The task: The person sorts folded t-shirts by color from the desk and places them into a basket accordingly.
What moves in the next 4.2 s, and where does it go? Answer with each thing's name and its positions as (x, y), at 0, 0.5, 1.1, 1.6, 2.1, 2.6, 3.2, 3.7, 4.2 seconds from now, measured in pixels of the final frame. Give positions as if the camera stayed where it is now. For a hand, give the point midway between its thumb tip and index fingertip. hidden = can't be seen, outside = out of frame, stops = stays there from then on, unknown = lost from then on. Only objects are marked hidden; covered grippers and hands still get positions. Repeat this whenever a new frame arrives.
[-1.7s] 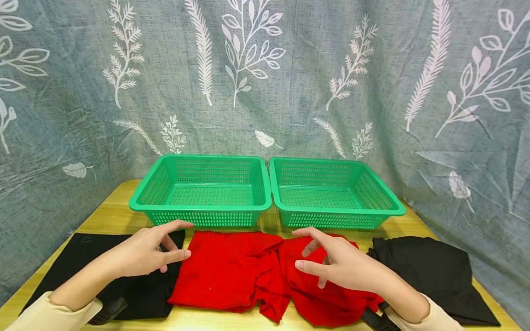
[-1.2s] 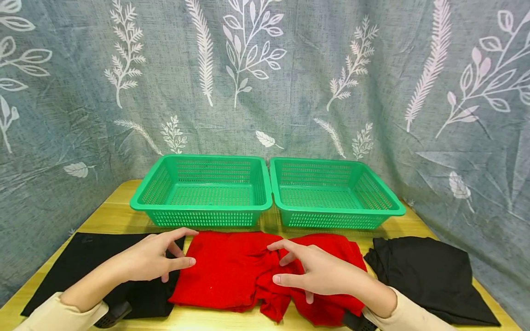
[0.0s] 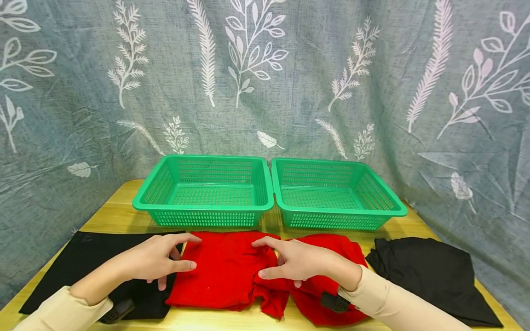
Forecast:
folded red t-shirt: (228, 270) (228, 273) (227, 276) (228, 276) (228, 276) (229, 266) (222, 242) (218, 234) (215, 212)
left hand: (208, 251) (217, 258) (222, 265) (225, 266) (224, 265) (220, 253) (211, 229) (202, 223) (199, 202)
right hand: (262, 259) (259, 263) (256, 265) (254, 265) (254, 264) (257, 253) (259, 233) (259, 227) (256, 206)

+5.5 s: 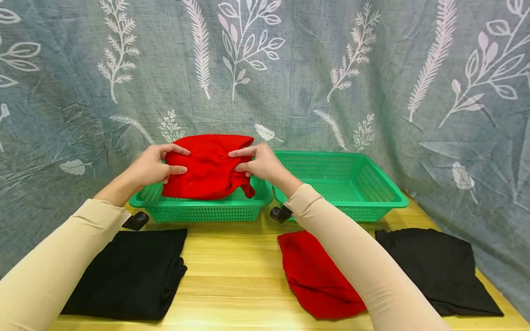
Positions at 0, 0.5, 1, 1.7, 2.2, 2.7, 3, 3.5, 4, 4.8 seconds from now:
folded red t-shirt: (210, 167) (207, 172) (208, 176) (215, 190) stops
left hand: (199, 162) (199, 170) (200, 174) (194, 173) (198, 168) (211, 172) (220, 177) (236, 188) (266, 216) (308, 267)
right hand: (240, 163) (237, 168) (238, 172) (241, 173) (244, 172) (247, 176) (255, 178) (274, 183) (300, 207) (355, 262)

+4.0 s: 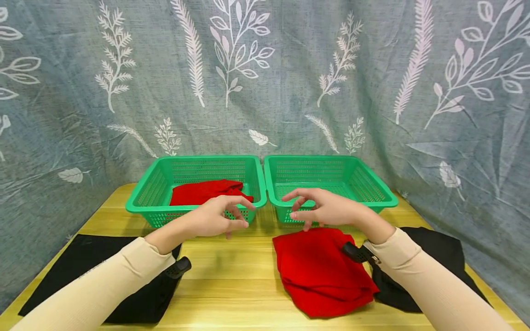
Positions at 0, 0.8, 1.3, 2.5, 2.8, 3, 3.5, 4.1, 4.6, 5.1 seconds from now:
folded red t-shirt: (323, 272) (323, 272) (316, 272) (275, 274) (274, 274) (275, 274) (274, 276) (272, 278) stops
left hand: (258, 217) (300, 266) (292, 268) (247, 265) (245, 263) (247, 258) (256, 260) (259, 266) (264, 266) (257, 266)
right hand: (292, 207) (346, 260) (339, 261) (302, 263) (303, 265) (304, 263) (302, 261) (295, 263) stops

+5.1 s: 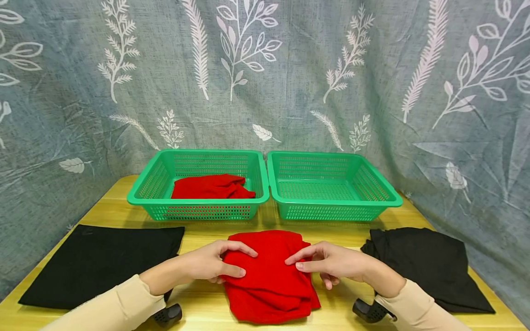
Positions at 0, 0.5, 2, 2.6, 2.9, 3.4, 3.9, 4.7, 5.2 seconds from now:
folded red t-shirt: (270, 275) (264, 275) (251, 238) (238, 216) (233, 206) (224, 191) (220, 183) (216, 174) (213, 175)
left hand: (258, 263) (251, 260) (232, 225) (222, 203) (216, 192) (210, 179) (207, 171) (204, 165) (204, 166)
right hand: (297, 262) (294, 264) (287, 224) (276, 204) (270, 192) (260, 179) (254, 171) (246, 165) (244, 167)

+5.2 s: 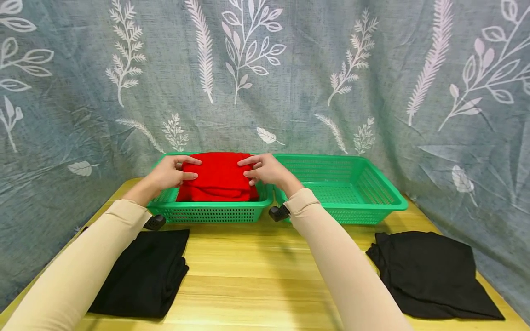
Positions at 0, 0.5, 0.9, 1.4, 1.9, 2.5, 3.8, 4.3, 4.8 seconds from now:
folded black t-shirt: (114, 270) (114, 270) (114, 270) (114, 270) (114, 270) (114, 270) (134, 275) (157, 274) (193, 274)
left hand: (208, 169) (204, 171) (206, 173) (195, 180) (178, 199) (129, 230) (119, 252) (143, 251) (174, 254)
right hand: (248, 170) (247, 171) (240, 172) (226, 183) (201, 207) (180, 248) (193, 261) (216, 262) (247, 261)

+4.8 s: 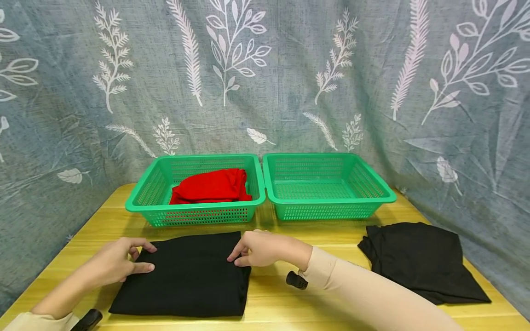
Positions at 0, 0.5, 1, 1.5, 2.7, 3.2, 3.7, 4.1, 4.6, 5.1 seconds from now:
folded black t-shirt: (186, 274) (221, 272) (246, 272) (260, 269) (258, 269) (256, 269) (256, 269) (260, 268) (269, 263) (281, 252)
left hand: (167, 257) (196, 257) (219, 257) (230, 257) (230, 265) (231, 266) (235, 268) (237, 266) (242, 262) (252, 252)
right hand: (241, 260) (268, 257) (289, 258) (303, 257) (303, 263) (296, 263) (293, 264) (297, 262) (309, 259) (323, 250)

